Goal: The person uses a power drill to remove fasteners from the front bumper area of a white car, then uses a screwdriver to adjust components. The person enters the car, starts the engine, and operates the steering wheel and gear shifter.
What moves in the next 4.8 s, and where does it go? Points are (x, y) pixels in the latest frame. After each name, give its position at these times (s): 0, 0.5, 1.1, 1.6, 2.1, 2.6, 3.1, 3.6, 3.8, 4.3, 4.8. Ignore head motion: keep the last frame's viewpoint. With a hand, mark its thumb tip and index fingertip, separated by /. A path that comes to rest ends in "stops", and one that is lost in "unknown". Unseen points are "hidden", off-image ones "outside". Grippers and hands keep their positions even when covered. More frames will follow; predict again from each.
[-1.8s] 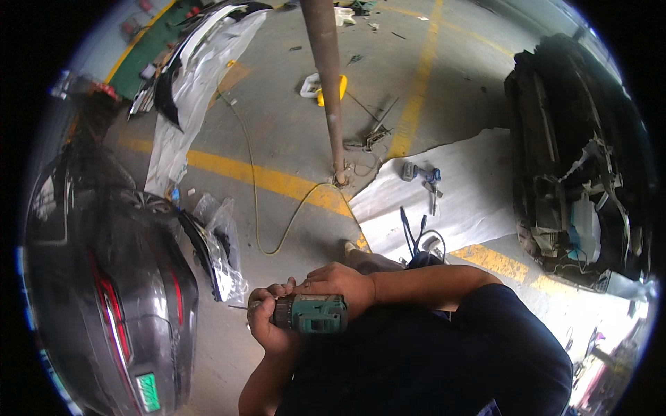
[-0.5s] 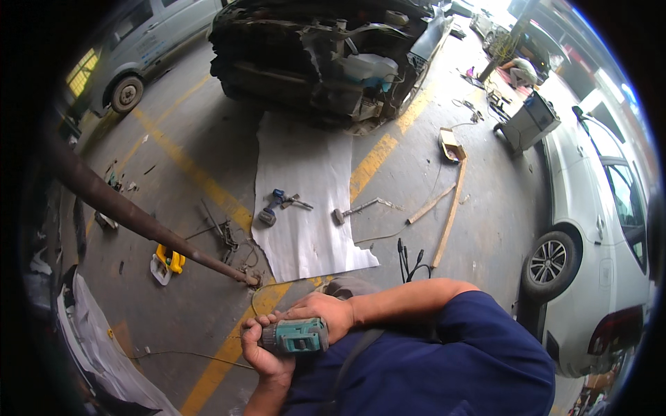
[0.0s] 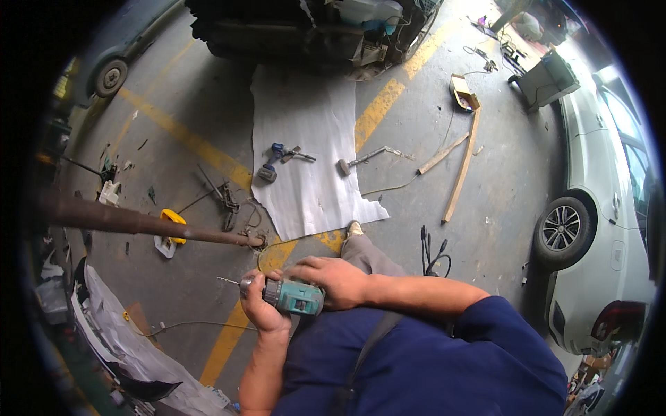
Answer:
teal cordless drill: (292, 296) (299, 246) (284, 224) (288, 217) stops
green-handled long-nose pliers: (152, 194) (152, 194) (152, 194) (152, 194) (152, 194) (152, 194) (152, 194) (152, 194) (152, 194) (152, 194) (121, 227)
left hand: (256, 276)/(260, 273) (298, 222)/(289, 227) (298, 208)/(287, 211) (284, 281)/(284, 280) (236, 308)/(239, 311) (202, 339)/(207, 341) (158, 324)/(162, 325) (135, 274)/(137, 277) (136, 247)/(138, 250) (165, 215)/(162, 220) (137, 246)/(135, 250)
right hand: (316, 300)/(294, 269) (393, 274)/(396, 260) (417, 317)/(423, 309) (384, 270)/(387, 257) (314, 282)/(320, 273) (272, 323)/(281, 317) (166, 296)/(174, 289) (146, 278)/(156, 276) (147, 297)/(156, 298) (145, 311)/(153, 316) (132, 303)/(141, 308)

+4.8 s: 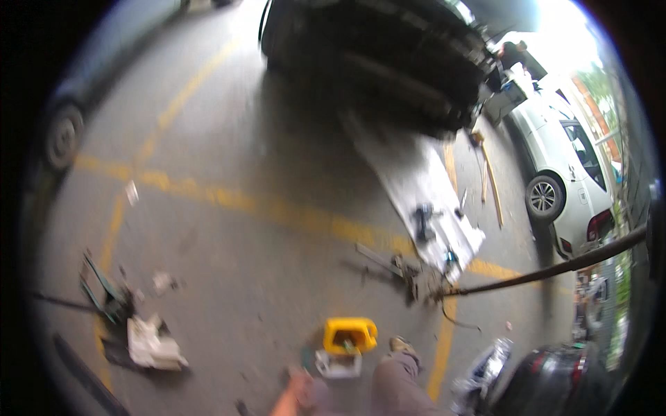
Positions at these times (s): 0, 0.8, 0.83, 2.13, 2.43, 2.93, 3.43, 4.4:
green-handled long-nose pliers: (308, 362) (471, 141) (471, 131) (524, 104) (510, 96) (503, 91) stops
left hand: (302, 373)/(304, 381) (427, 168)/(417, 172) (433, 155)/(422, 161) (496, 67)/(492, 60) stops
right hand: (445, 413)/(449, 408) (443, 180)/(434, 162) (445, 171)/(437, 155) (511, 108)/(507, 108) (499, 96)/(496, 96) (493, 90)/(491, 91) stops

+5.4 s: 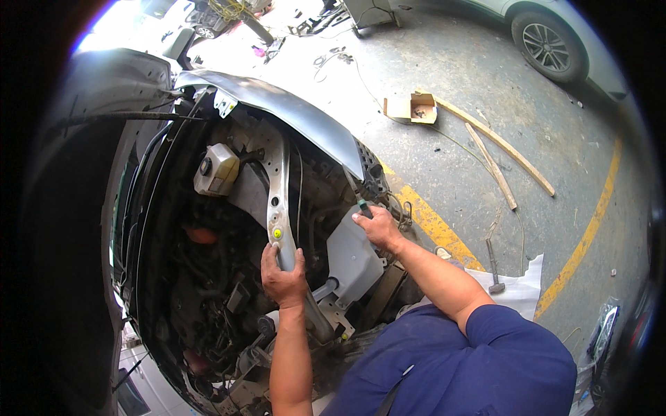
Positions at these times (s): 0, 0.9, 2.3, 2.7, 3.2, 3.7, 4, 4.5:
right hand: (354, 216)/(359, 218) (355, 211)/(364, 218) (354, 213)/(364, 219) (356, 212)/(368, 211) (356, 216)/(363, 208) (356, 218)/(361, 211) (356, 215)/(362, 205) (360, 212)/(367, 200)

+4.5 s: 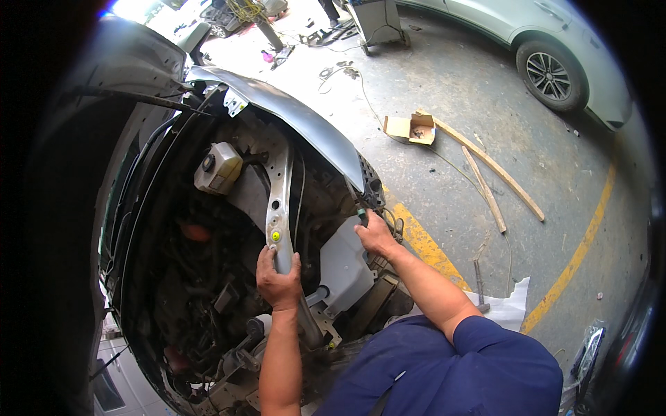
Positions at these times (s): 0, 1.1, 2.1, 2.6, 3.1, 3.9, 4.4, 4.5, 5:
green-handled long-nose pliers: (360, 211) (370, 241) (522, 229) (491, 164) (452, 130) (444, 97) (391, 90) (395, 106) (405, 127)
right hand: (356, 224)/(364, 213) (367, 258)/(368, 255) (517, 223)/(516, 225) (485, 157)/(484, 160) (445, 126)/(445, 131) (446, 104)/(446, 105) (409, 93)/(394, 97) (412, 105)/(390, 110) (420, 123)/(410, 120)

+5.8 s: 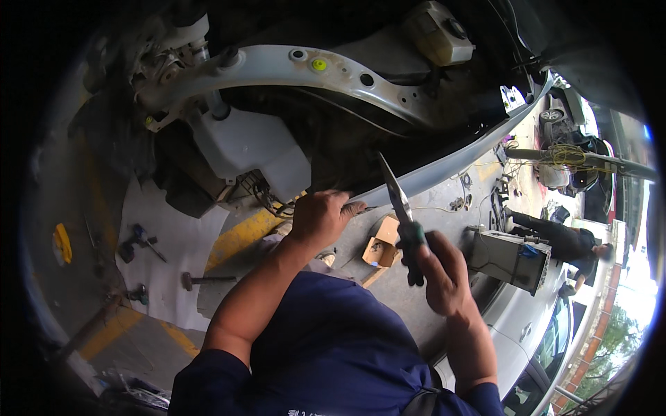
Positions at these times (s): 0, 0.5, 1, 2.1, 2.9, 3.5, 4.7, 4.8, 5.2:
green-handled long-nose pliers: (407, 226) (394, 191) (393, 197) (382, 202) (383, 205) (361, 319) hidden hidden hidden
left hand: (365, 207)/(344, 205) (369, 199)/(352, 198) (370, 201)/(350, 203) (364, 199)/(340, 203) (363, 197)/(339, 203) (324, 168)/(320, 169) (412, 258)/(406, 247) (397, 239)/(389, 230) (440, 248)/(436, 244)
right hand: (420, 247)/(406, 246) (405, 216)/(413, 218) (405, 217)/(413, 218) (387, 225)/(399, 228) (389, 229)/(400, 236) (360, 322)/(355, 332) (345, 342)/(340, 341) (365, 336)/(360, 335) (390, 338)/(385, 337)

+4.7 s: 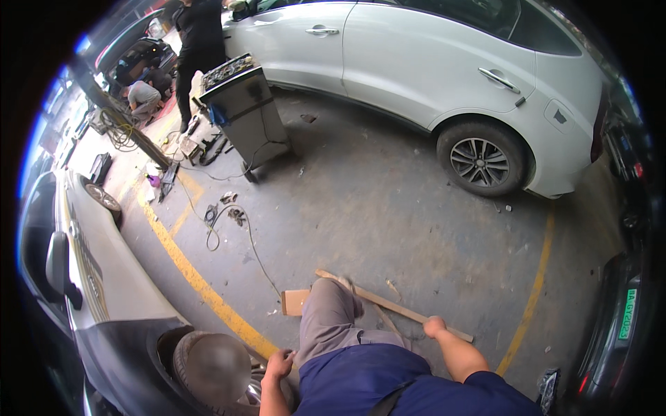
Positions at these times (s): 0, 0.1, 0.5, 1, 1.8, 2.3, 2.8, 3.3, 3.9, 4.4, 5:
white SUV front door: (291, 40) (291, 40) (291, 40) (291, 40) (291, 40) (291, 40) (305, 34) (302, 37) (300, 41) (296, 41) (305, 24)
left hand: (296, 352)/(291, 352) (293, 344)/(291, 348) (276, 265)/(277, 268) (290, 127)/(290, 133) (332, 44)/(324, 41) (337, 47)/(328, 46) (342, 41)/(330, 42) (333, 49)/(320, 49) (311, 48)/(304, 54) (307, 46)/(301, 53) (318, 32)/(313, 37)
right hand: (425, 327)/(427, 328) (412, 309)/(414, 312) (409, 261)/(410, 265) (403, 133)/(400, 135) (388, 7)/(393, 5) (389, 9)/(393, 8) (389, 10)/(393, 9) (395, 14)/(398, 13) (397, 17)/(399, 16) (391, 18)/(394, 17) outside

